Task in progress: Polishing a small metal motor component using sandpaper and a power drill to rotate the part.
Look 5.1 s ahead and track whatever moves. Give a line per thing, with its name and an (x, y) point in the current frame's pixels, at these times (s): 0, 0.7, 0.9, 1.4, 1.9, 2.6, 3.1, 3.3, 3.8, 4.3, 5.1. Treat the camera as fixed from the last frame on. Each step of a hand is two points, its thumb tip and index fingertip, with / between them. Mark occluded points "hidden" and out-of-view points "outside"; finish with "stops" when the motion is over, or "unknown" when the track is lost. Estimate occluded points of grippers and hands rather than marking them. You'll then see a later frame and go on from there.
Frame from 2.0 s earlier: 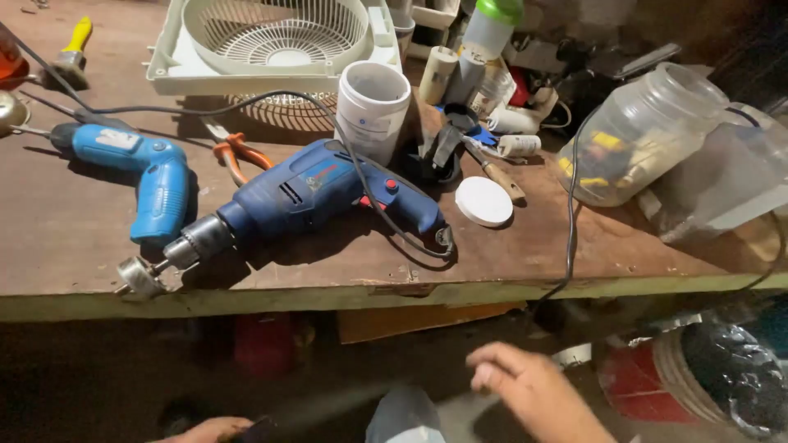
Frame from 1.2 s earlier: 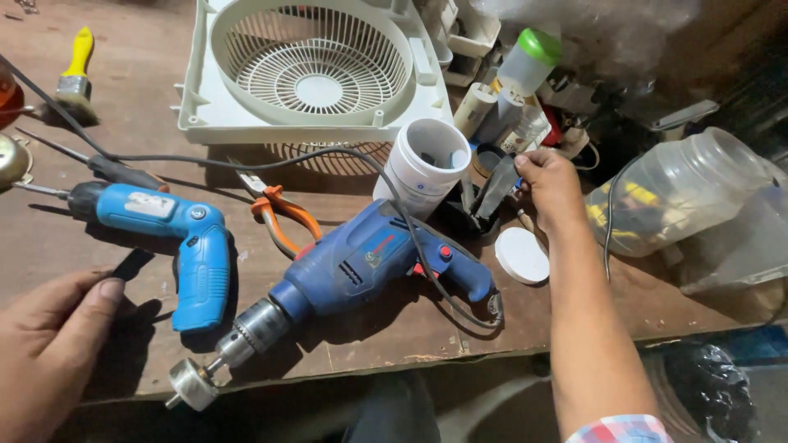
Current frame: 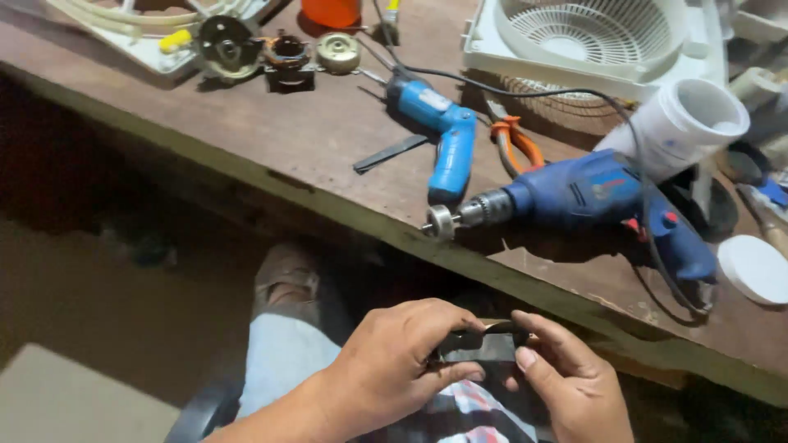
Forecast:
wide folded gray sandpaper piece: (483, 343) (409, 319) (400, 318) (399, 329) (395, 338) (380, 338) (417, 299) (421, 277) (423, 227) (434, 243) hidden
small metal motor rotor with shaft: (441, 223) (441, 223) (441, 223) (441, 223) (441, 223) (441, 223) (441, 223) (441, 223) (441, 223) (447, 240) (447, 243)
left hand: (481, 371)/(476, 329) (405, 346)/(396, 314) (399, 342)/(389, 312) (375, 337)/(374, 330) (393, 360)/(400, 328) (383, 298)/(409, 285) (423, 301)/(431, 281) (418, 279)/(420, 254) (425, 236)/(418, 223) (432, 252)/(430, 239) (427, 257)/(419, 260)
right hand: (518, 357)/(517, 317) (445, 341)/(455, 319) (432, 339)/(439, 307) (427, 351)/(447, 347) (438, 338)/(453, 337) (416, 315)/(420, 327) (432, 301)/(440, 306) (448, 301)/(450, 284) (616, 223)/(652, 175) (618, 219)/(644, 162) (623, 233)/(648, 182)

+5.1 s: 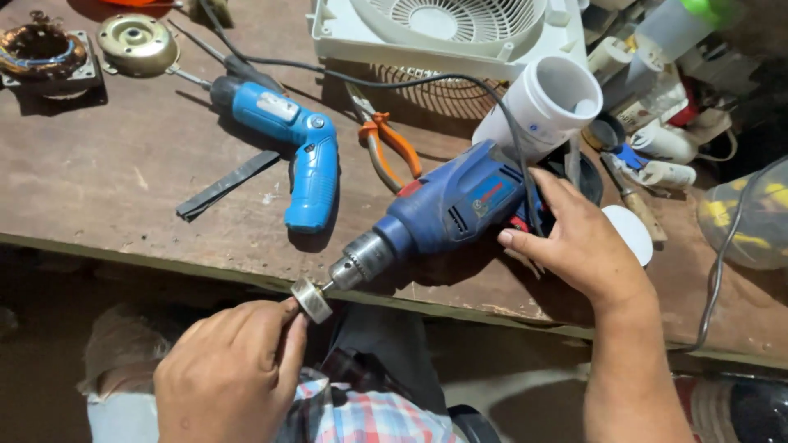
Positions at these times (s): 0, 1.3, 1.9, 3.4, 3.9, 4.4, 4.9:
dark blue corded power drill: (458, 204) (488, 194) (488, 193) (480, 195) (482, 194) (477, 198) (486, 196)
small metal motor rotor with shaft: (311, 300) (336, 300) (334, 301) (323, 304) (326, 304) (318, 306) (329, 305)
left hand: (296, 315)/(287, 321) (300, 318)/(289, 340) stops
right hand: (504, 231)/(521, 170) (508, 215)/(535, 232) (504, 210)/(510, 200) (495, 212)/(493, 186) (499, 212)/(498, 189) (491, 213)/(485, 183) (509, 212)/(532, 197)

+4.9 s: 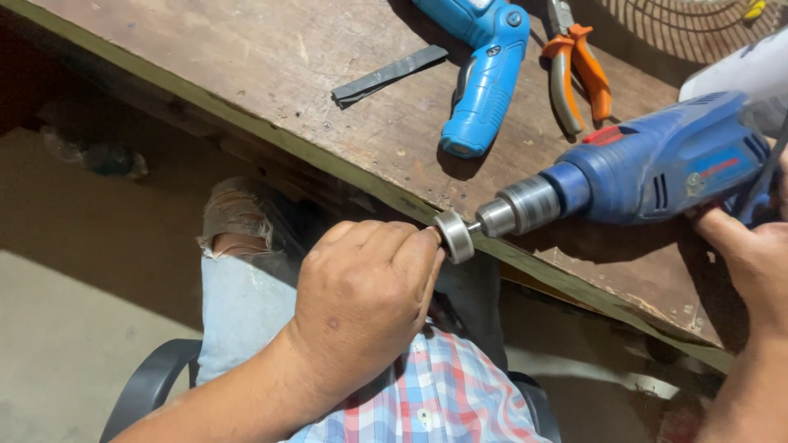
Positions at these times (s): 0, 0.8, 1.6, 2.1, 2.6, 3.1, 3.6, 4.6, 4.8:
wide folded gray sandpaper piece: hidden hidden hidden hidden hidden hidden hidden (361, 345) (379, 294)
left hand: (434, 237)/(417, 266) (431, 234)/(413, 270) (429, 231)/(413, 271) (428, 233)/(412, 272) (429, 232)/(411, 272) (432, 229)/(413, 270) (433, 233)/(410, 268) (344, 356)/(389, 323) (360, 295)/(384, 282)
right hand: (689, 195)/(734, 185) (683, 190)/(701, 167) (679, 189)/(686, 151) (681, 190)/(682, 160) (681, 189)/(686, 159) (687, 195)/(693, 166) (682, 190)/(688, 162) (682, 201)/(722, 183) (676, 205)/(735, 147)

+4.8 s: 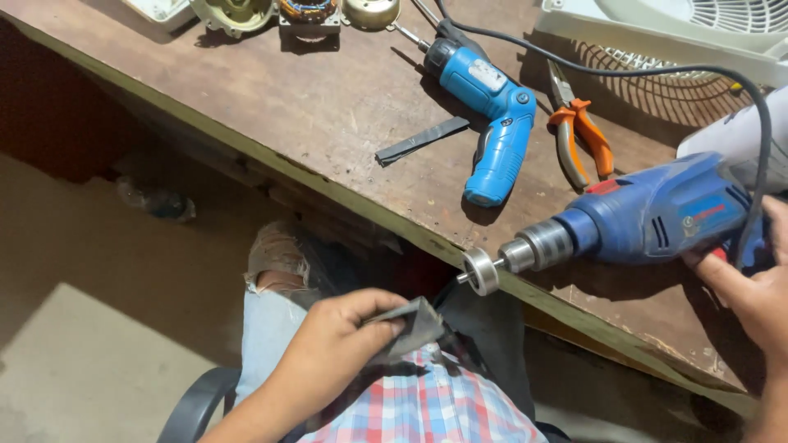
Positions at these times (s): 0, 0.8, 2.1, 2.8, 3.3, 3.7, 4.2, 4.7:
wide folded gray sandpaper piece: (412, 327) (456, 292) (460, 275) hidden hidden hidden hidden hidden
left hand: (396, 327)/(417, 316) (434, 305)/(455, 274) (461, 285)/(455, 273) (457, 276)/(458, 274) (463, 279)/(459, 281) (464, 281)/(457, 280) (466, 279)/(459, 278) (467, 275)/(460, 273)
right hand: (690, 253)/(738, 200) (684, 243)/(704, 272) (678, 235)/(669, 212) (684, 238)/(679, 217) (678, 234)/(667, 216) (679, 235)/(662, 213) (680, 231)/(663, 218) (691, 235)/(689, 227)

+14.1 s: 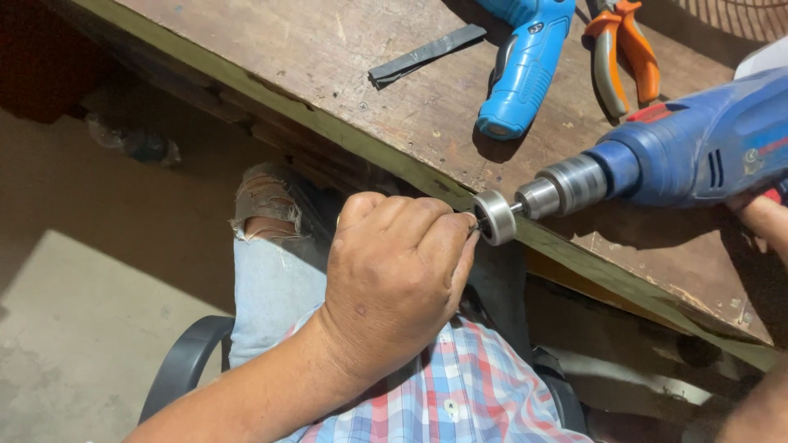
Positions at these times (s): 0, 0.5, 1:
wide folded gray sandpaper piece: (474, 225) (453, 238) hidden
dark blue corded power drill: (714, 146) (703, 149) (698, 146)
left hand: (471, 216)/(457, 239) (453, 246)/(450, 239) (415, 145)/(401, 123)
right hand: (721, 177)/(709, 152) (733, 196)/outside (735, 208)/outside

